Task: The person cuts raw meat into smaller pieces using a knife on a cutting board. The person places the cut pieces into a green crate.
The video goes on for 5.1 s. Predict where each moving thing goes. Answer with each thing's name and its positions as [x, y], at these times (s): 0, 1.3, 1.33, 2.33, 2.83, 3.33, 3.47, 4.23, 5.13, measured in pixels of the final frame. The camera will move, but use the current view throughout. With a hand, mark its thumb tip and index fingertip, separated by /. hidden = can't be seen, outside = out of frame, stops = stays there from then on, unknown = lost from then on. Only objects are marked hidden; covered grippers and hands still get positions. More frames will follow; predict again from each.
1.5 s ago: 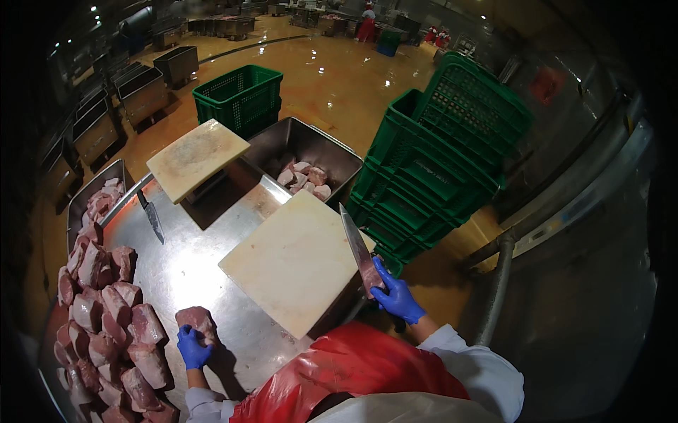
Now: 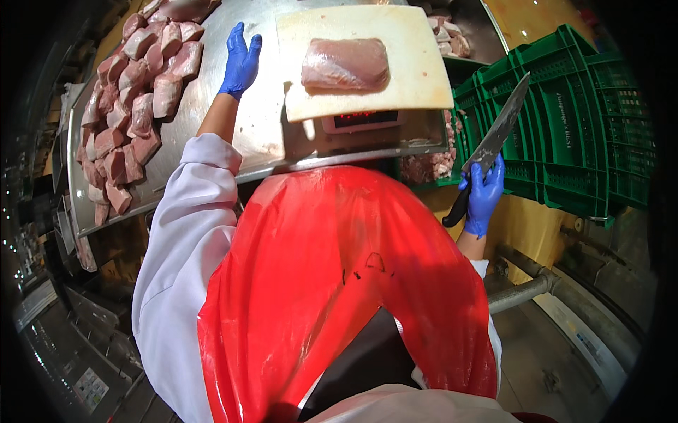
large black-handled knife: [490, 146] [328, 90] [332, 94] [398, 146] [411, 98] [395, 26] [350, 37] [412, 136] [401, 81]
pink pork loin chunk: [345, 66] [345, 66] [345, 66] [345, 66] [345, 66] [364, 50] stops
left hand: [261, 38]/[240, 23] [312, 83]/[309, 83] [311, 83]/[308, 83] [261, 46]/[260, 43] [344, 12]/[349, 10] [310, 56]/[298, 41] [274, 56]/[258, 44] [330, 71]/[325, 58] [275, 27]/[267, 18]
right hand: [474, 164]/[491, 147] [361, 124]/[338, 85] [366, 130]/[342, 90] [423, 185]/[411, 146] [397, 121]/[412, 100] [386, 31]/[388, 16] [358, 31]/[362, 7] [445, 169]/[425, 131] [408, 107]/[411, 74]

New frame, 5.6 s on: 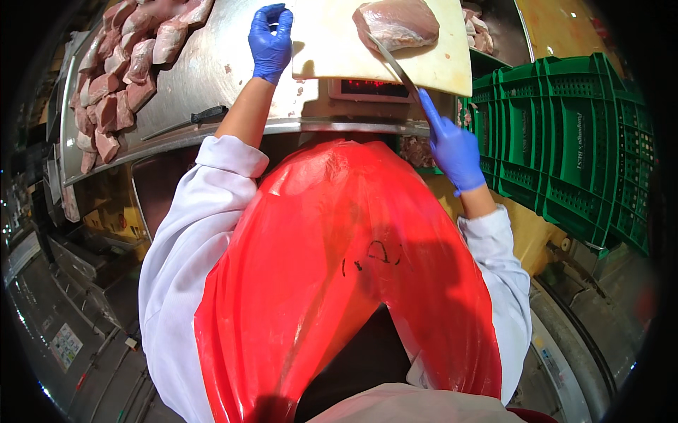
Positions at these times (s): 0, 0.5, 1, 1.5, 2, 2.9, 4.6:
large black-handled knife: [409, 85] [406, 58] [402, 84] [381, 53] [437, 120] [364, 36] [484, 136]
left hand: [286, 16]/[278, 10] [363, 40]/[357, 41] [349, 38]/[345, 39] [341, 34]/[337, 35] outside [348, 39]/[346, 40] [459, 1]/outside
right hand: [438, 130]/[420, 92] [414, 92]/[418, 55] [433, 141]/[416, 95] [412, 103]/[394, 59] [442, 167]/[451, 130] [386, 81]/[377, 40] [472, 154]/[499, 135]

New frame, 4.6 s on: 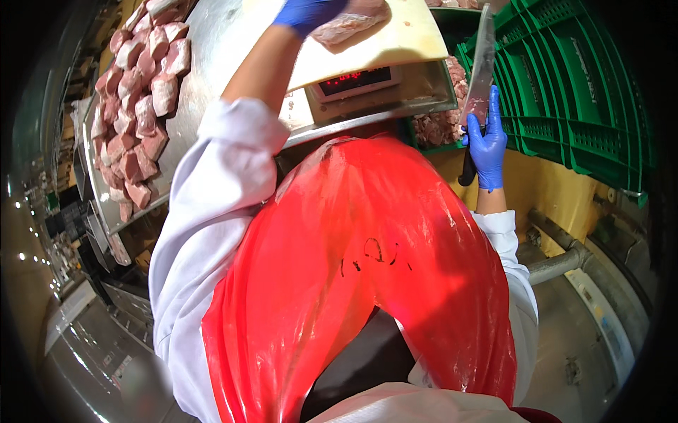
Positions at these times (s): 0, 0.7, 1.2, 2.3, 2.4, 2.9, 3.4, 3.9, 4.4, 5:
large black-handled knife: [478, 95] outside outside [361, 34] [330, 27] [414, 79] [342, 20] [375, 47] [342, 11] [482, 59]
pink pork loin chunk: [352, 18] [346, 17] [346, 24] [348, 20] [348, 20] [348, 20] [348, 20] [348, 20] [324, 25] [338, 19]
small pink meat trimming: hidden hidden hidden [325, 41] [323, 41] [296, 39] [239, 39] [221, 62] [281, 46] [364, 33]
left hand: outside [348, 40]/[339, 32] [316, 49]/[307, 41] [318, 39]/[311, 42] [317, 42]/[310, 46] [285, 42]/[284, 46] [231, 31]/[238, 30] [210, 53]/[218, 51] [298, 37]/[285, 34] [292, 13]/[290, 12]
right hand: [471, 118]/[493, 89] outside outside [373, 58]/[364, 15] [340, 41]/[327, 5] [465, 117]/[426, 82] [356, 42]/[343, 7] [425, 69]/[380, 48] [354, 28]/outside [486, 78]/[494, 70]

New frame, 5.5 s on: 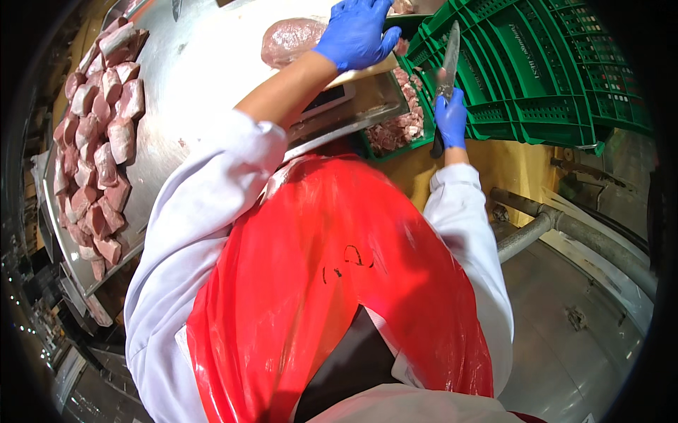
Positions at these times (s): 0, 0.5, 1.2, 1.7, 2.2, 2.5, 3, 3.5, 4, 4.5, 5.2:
large black-handled knife: [446, 82] [471, 98] [458, 108] [437, 81] [410, 94] [402, 90] [441, 97] [430, 84] [377, 19] [307, 43] [356, 59]
pink pork loin chunk: [296, 42] [296, 42] [261, 24] outside hidden hidden hidden hidden hidden hidden hidden
pork loin chunk with white fat cap: [122, 140] [122, 140] [122, 140] [122, 140] [122, 128] [144, 156] [210, 64] [329, 40] [328, 38] [312, 40] [312, 40]
left hand: [395, 28]/outside [428, 102]/[428, 68] outside/[281, 2] outside/[171, 4] [135, 132]/[119, 124] [148, 150]/[134, 141] [202, 42]/[206, 38] [229, 78]/[213, 67] [324, 67]/[300, 61] [283, 69]/[274, 69] [281, 74]/[267, 69]
right hand: [444, 94]/[449, 88] [460, 107]/[466, 104] [454, 113]/[455, 105] [433, 87]/[434, 82] [412, 100]/[413, 94] [402, 103]/[402, 95] [445, 103]/[440, 97] [428, 95]/[427, 84] [368, 13]/[371, 7] [319, 58]/[311, 25] [374, 87]/[361, 53]

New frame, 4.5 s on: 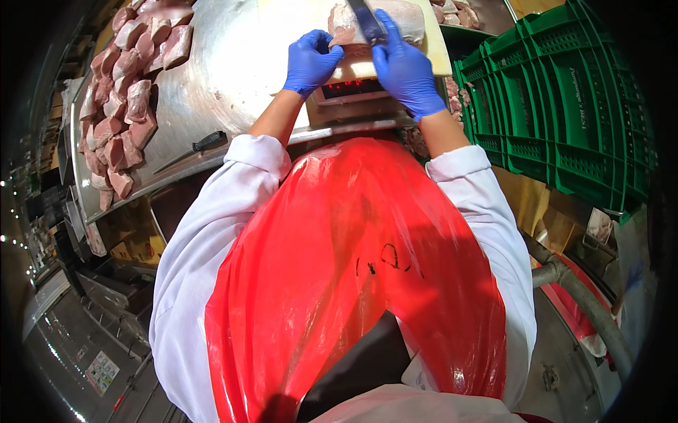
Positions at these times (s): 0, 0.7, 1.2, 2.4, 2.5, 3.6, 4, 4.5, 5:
large black-handled knife: [371, 29] [415, 58] [364, 50] [394, 74] [396, 76] [439, 93] [364, 2] [377, 109] [370, 14]
fatty meat offcut: hidden hidden hidden hidden hidden hidden [321, 51] [321, 51] [335, 47]
left hand: [340, 48]/[330, 46] [337, 52]/[324, 44] [344, 58]/[341, 55] [337, 58]/[333, 56] [336, 58]/[331, 55] [350, 66]/[350, 51] [313, 66]/[312, 53] [332, 29]/[326, 27] [336, 34]/[331, 36]
right hand: [378, 46]/[379, 13] [426, 91]/[422, 54] [411, 91]/[380, 56] [441, 119]/[411, 81] [443, 122]/[416, 84] [447, 128]/[449, 86] [371, 23]/outside [388, 149]/[392, 97] [362, 20]/outside

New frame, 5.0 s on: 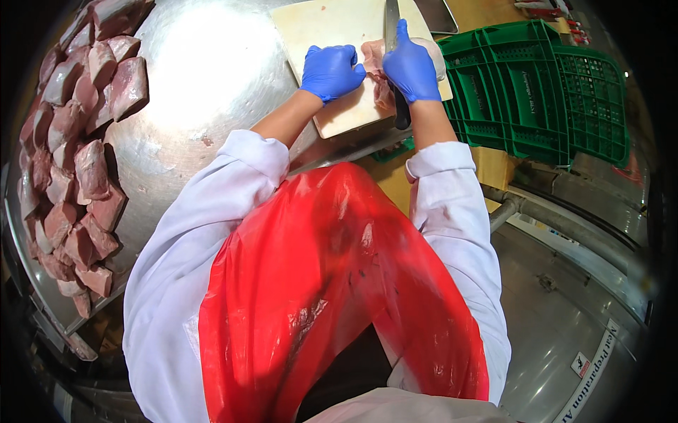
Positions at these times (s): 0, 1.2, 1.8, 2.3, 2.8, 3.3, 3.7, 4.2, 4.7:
large black-handled knife: [393, 48] [390, 99] [408, 56] [388, 86] [450, 137] [461, 141] [452, 119] [428, 68] [427, 46]
fatty meat offcut: [379, 85] [372, 77] [378, 84] [374, 84] [385, 91] [215, 116] [183, 274] hidden hidden
left hand: [357, 65]/[347, 65] [365, 55]/[354, 52] [386, 85]/[364, 62] [370, 85]/[353, 71] [365, 72]/[352, 51] [186, 103]/[191, 104] [159, 256]/[162, 261] [355, 32]/[349, 24] [326, 63]/[316, 59]
right hand: [388, 54]/[402, 26] [403, 121]/[402, 84] [416, 75]/[416, 39] [418, 126]/[400, 92] [461, 162]/[460, 136] [460, 163]/[472, 139] [451, 140]/[456, 123] [418, 69]/[421, 58] [423, 49]/[422, 34]

